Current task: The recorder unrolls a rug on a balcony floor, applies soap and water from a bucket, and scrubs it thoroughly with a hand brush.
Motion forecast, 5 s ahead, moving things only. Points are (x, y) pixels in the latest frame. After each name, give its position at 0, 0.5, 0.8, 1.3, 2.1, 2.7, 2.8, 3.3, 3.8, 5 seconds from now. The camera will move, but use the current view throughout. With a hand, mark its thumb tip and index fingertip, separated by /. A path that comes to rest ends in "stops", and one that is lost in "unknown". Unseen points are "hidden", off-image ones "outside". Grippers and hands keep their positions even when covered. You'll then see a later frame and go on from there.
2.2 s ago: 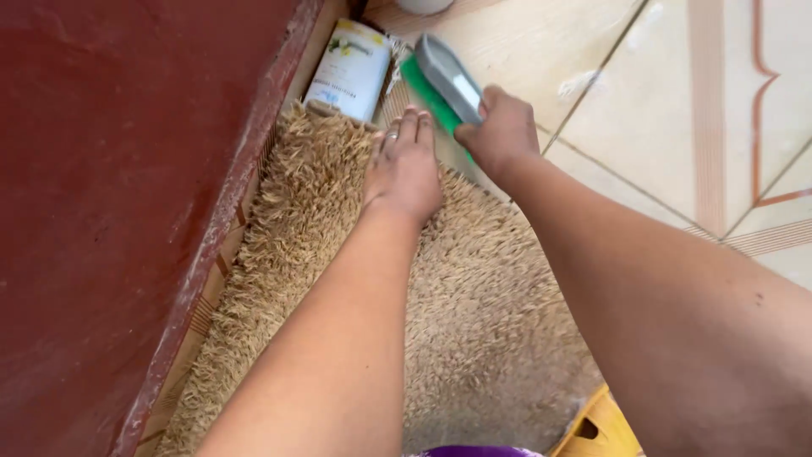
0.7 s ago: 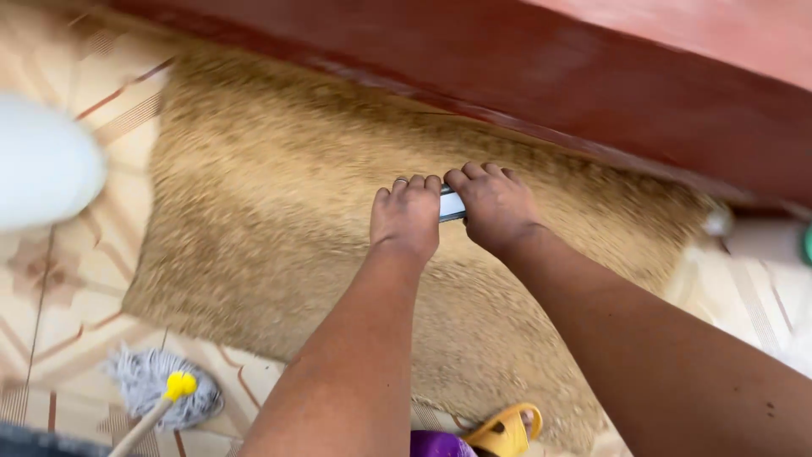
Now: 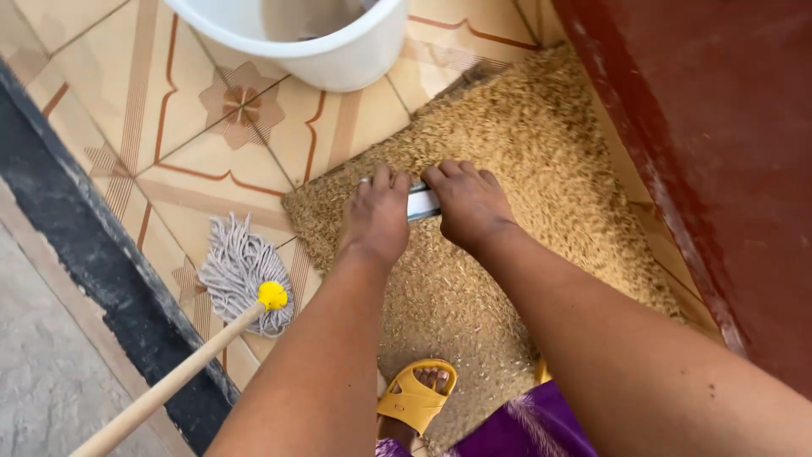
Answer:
grey scrub brush with green bristles: (421, 202) (378, 153) (380, 142) (398, 210) (343, 204) (321, 192) (321, 198) (383, 291) (404, 180) (459, 250)
left hand: (391, 217)/(400, 186) (362, 182)/(356, 140) (348, 216)/(329, 177) (343, 261)/(331, 222) (356, 281)/(344, 245) (339, 266)/(329, 244) (339, 262)/(330, 243) (371, 314)/(374, 312) (362, 263)/(347, 225) (371, 291)/(367, 252)
right hand: (451, 208)/(426, 181) (411, 150)/(381, 133) (406, 141)/(391, 124) (415, 219)/(406, 197) (371, 209)/(353, 189) (353, 199)/(336, 185) (352, 202)/(335, 188) (400, 271)/(382, 261) (420, 179)/(419, 164) (485, 250)/(472, 236)

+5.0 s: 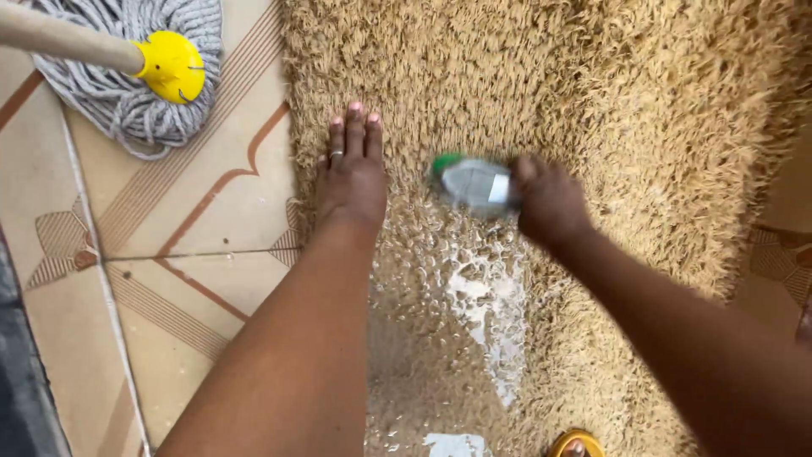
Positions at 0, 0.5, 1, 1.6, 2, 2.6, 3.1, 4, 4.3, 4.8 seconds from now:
grey scrub brush with green bristles: (490, 187) (476, 64) (404, 268) (334, 232) (358, 344) (436, 296) (391, 207) (360, 344) (354, 358) (383, 435)
left hand: (348, 172)/(371, 110) (363, 237)/(365, 197) (335, 313)/(353, 280) (332, 297)/(342, 274) (344, 374)/(353, 363) (377, 321)/(386, 293) (334, 291)/(326, 239) (346, 361)/(349, 333) (345, 378)/(344, 346) (368, 425)/(363, 392)
right hand: (527, 203)/(520, 175) (487, 119)/(500, 71) (432, 273)/(420, 241) (374, 250)/(357, 214) (392, 348)/(375, 317) (470, 318)/(462, 285) (427, 246)/(417, 211) (375, 353)/(367, 324) (374, 365)/(363, 337) (401, 420)/(381, 399)

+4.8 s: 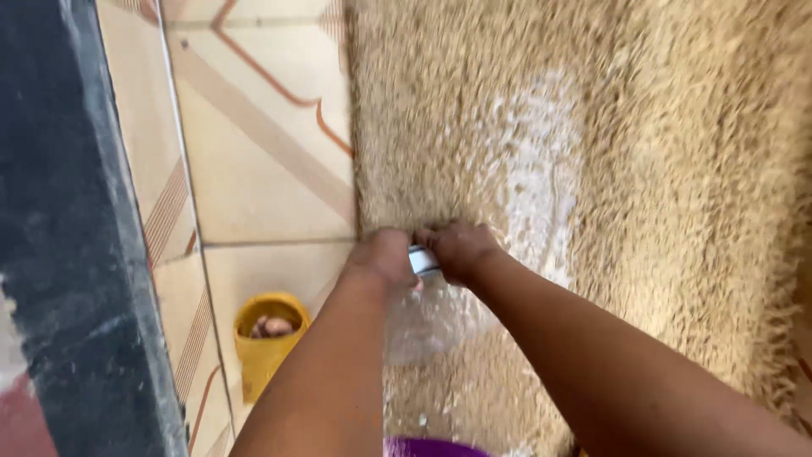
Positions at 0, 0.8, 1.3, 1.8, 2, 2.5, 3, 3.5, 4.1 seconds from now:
grey scrub brush with green bristles: (422, 260) (513, 88) (497, 220) (490, 181) (444, 100) (419, 221) (501, 189) (527, 149) (523, 261)
left hand: (407, 240)/(402, 205) (484, 101)/(497, 77) (475, 229)/(486, 198) (464, 192)/(478, 174) (423, 108)/(440, 77) (401, 239)/(405, 205) (473, 203)/(472, 183) (501, 148)/(515, 128) (501, 247)/(510, 239)
right hand: (441, 253)/(420, 233) (529, 104)/(524, 65) (522, 231)/(512, 204) (510, 204)/(497, 169) (470, 126)/(458, 81) (436, 233)/(433, 207) (518, 193)/(499, 175) (550, 160)/(548, 135) (548, 285)/(538, 247)

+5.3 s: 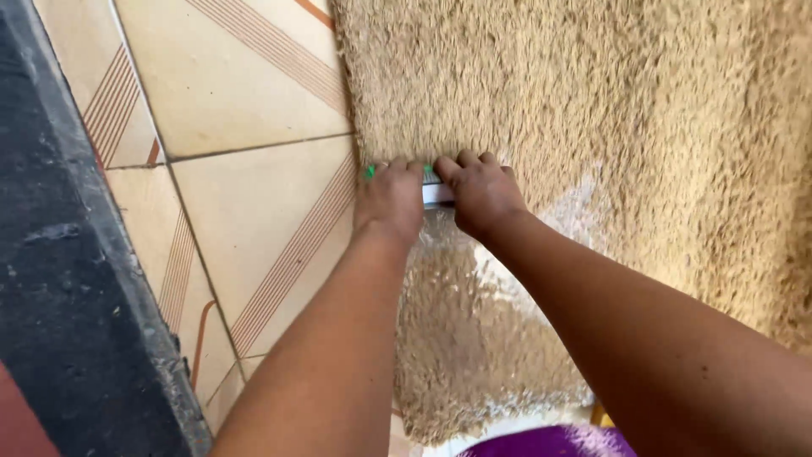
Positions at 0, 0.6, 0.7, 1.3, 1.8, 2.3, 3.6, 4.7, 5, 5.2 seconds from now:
grey scrub brush with green bristles: (434, 190) (427, 220) (438, 255) (481, 177) (510, 211) (541, 277) (520, 233) (452, 327) (452, 337) (453, 337)
left hand: (405, 193)/(414, 176) (408, 238)/(416, 215) (412, 251)/(418, 237) (458, 199)/(463, 176) (490, 224)/(491, 206) (521, 262)/(516, 257) (500, 241)/(504, 226) (431, 335)/(437, 320) (433, 346)/(437, 326) (432, 343)/(438, 324)
right hand: (455, 201)/(447, 176) (450, 234)/(440, 206) (452, 253)/(446, 233) (504, 191)/(487, 163) (526, 217)/(516, 197) (548, 270)/(535, 254) (533, 253)/(528, 227) (464, 340)/(454, 313) stops

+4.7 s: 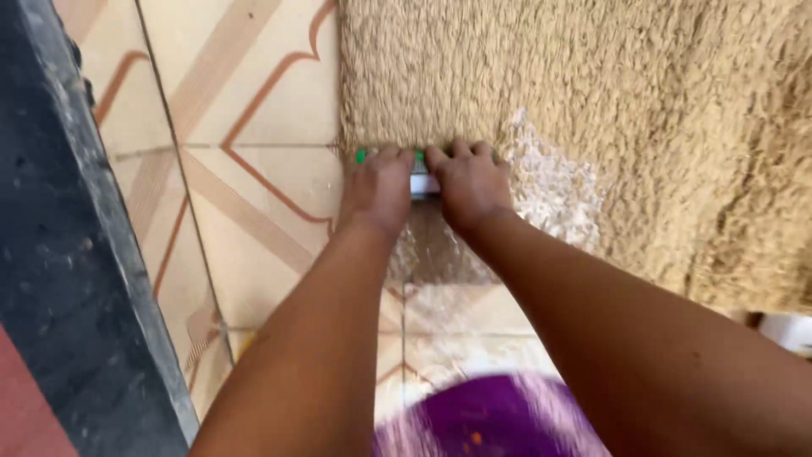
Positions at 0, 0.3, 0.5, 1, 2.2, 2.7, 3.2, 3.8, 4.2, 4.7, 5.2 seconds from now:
grey scrub brush with green bristles: (422, 180) (421, 193) (422, 193) (442, 294) (531, 285) (602, 191) (581, 289) (428, 154) (403, 278) (438, 224) (444, 339)
left hand: (396, 183)/(407, 171) (396, 198)/(405, 176) (396, 194)/(407, 176) (418, 263)/(422, 249) (515, 265)/(512, 250) (580, 192)/(589, 165) (555, 285)/(564, 267) (420, 133)/(426, 123) (378, 275)/(393, 252) (408, 243)/(420, 219) (410, 339)/(424, 322)
right hand: (434, 198)/(428, 165) (437, 201)/(432, 169) (433, 205)/(426, 168) (464, 277)/(449, 258) (550, 274)/(538, 253) (621, 205)/(622, 168) (608, 303)/(593, 272) (464, 183)/(452, 132) (421, 293)/(414, 255) (459, 251)/(442, 217) (464, 360)/(454, 319)

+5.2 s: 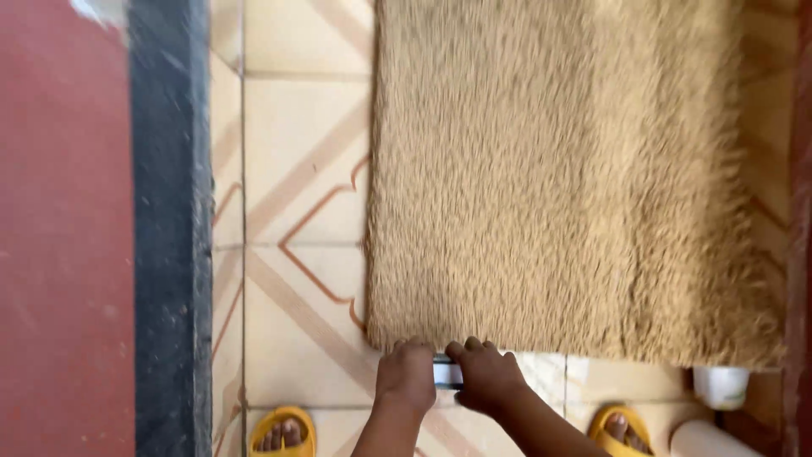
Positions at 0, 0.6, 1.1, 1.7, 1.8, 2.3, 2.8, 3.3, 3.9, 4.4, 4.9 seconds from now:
grey scrub brush with green bristles: (447, 372) (466, 162) (531, 91) outside outside outside outside outside outside outside outside
left hand: (419, 373)/(429, 359) (442, 170)/(449, 142) (501, 102)/(509, 74) outside outside outside outside outside outside outside outside
right hand: (464, 387)/(453, 356) (486, 170)/(473, 141) (569, 99)/(543, 69) outside outside outside outside outside outside outside outside

